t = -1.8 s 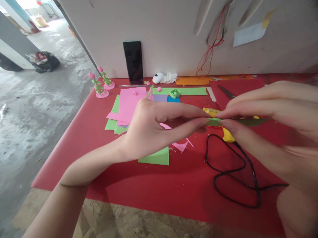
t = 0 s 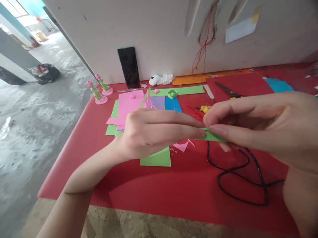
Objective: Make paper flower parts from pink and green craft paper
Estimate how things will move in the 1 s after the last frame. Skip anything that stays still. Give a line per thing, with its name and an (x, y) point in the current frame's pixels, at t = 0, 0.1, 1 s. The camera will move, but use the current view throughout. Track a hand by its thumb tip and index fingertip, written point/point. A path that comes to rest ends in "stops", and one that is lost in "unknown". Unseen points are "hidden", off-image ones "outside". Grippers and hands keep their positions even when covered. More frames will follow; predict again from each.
folded green paper strip: (211, 136) (210, 135) (210, 124)
left hand: (189, 132)/(201, 137) (190, 133)/(200, 138) (182, 109)/(208, 108)
right hand: (200, 127)/(200, 132) (202, 127)/(200, 130) (208, 121)/(211, 117)

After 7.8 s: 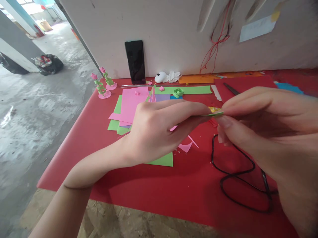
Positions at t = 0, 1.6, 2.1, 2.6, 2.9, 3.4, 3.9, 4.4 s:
folded green paper strip: (214, 114) (209, 110) (211, 112) (217, 108) (219, 108) (195, 102) (192, 99) (199, 110)
left hand: (208, 115)/(206, 119) (211, 117)/(212, 119) (222, 106)/(211, 121) (213, 105)/(207, 119) (218, 99)/(212, 114) (205, 102)/(209, 109) (207, 104)/(204, 110) unknown

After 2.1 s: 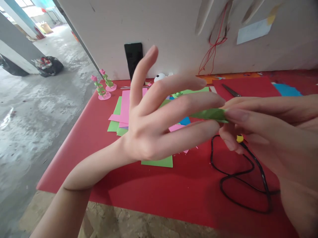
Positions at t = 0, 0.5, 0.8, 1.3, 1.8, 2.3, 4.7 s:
folded green paper strip: (205, 114) (211, 111) (213, 110) (191, 105) (188, 102) (194, 113) (212, 117)
left hand: (214, 109)/(205, 123) (206, 108)/(202, 121) (210, 103)/(206, 116) (199, 105)/(203, 112) (201, 106)/(199, 113) (205, 110)/(176, 115) unknown

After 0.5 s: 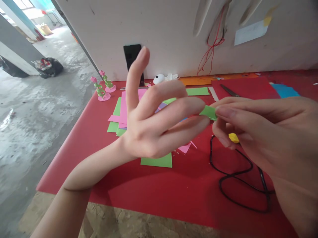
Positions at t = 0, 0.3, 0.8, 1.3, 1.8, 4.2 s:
folded green paper strip: (206, 111) (208, 110) (187, 105) (184, 102) (190, 113) (208, 117)
left hand: (201, 108)/(197, 121) (205, 103)/(202, 116) (195, 106)/(199, 112) (197, 107)/(194, 113) (198, 110)/(173, 115) unknown
right hand: (217, 107)/(214, 125) (214, 108)/(210, 123) (212, 125)/(201, 125) (210, 115)/(204, 123) (206, 115)/(207, 133) (207, 121)/(205, 128)

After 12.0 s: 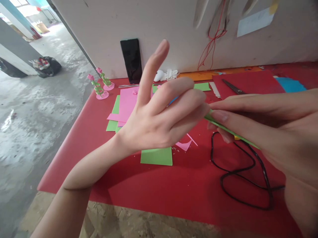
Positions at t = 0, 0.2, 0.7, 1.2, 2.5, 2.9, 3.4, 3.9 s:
folded green paper strip: (215, 122) (205, 117) (217, 113) (216, 120) (228, 125) (233, 134) (223, 130) (210, 119)
left hand: (200, 102)/(188, 113) (197, 98)/(183, 112) (194, 102)/(194, 114) (208, 108)/(192, 123) (195, 96)/(195, 111) (210, 103)/(195, 117) (198, 108)/(202, 102) (220, 111)/(208, 112)
right hand: (208, 114)/(198, 114) (206, 114)/(202, 129) unknown

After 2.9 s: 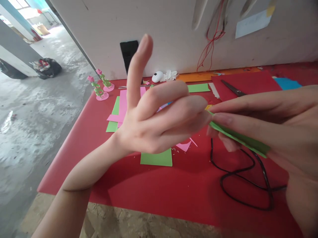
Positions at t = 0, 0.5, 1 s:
folded green paper strip: (229, 134) (220, 129) (206, 119)
left hand: (206, 103)/(192, 117) (195, 108)/(198, 102) (215, 111)/(205, 112)

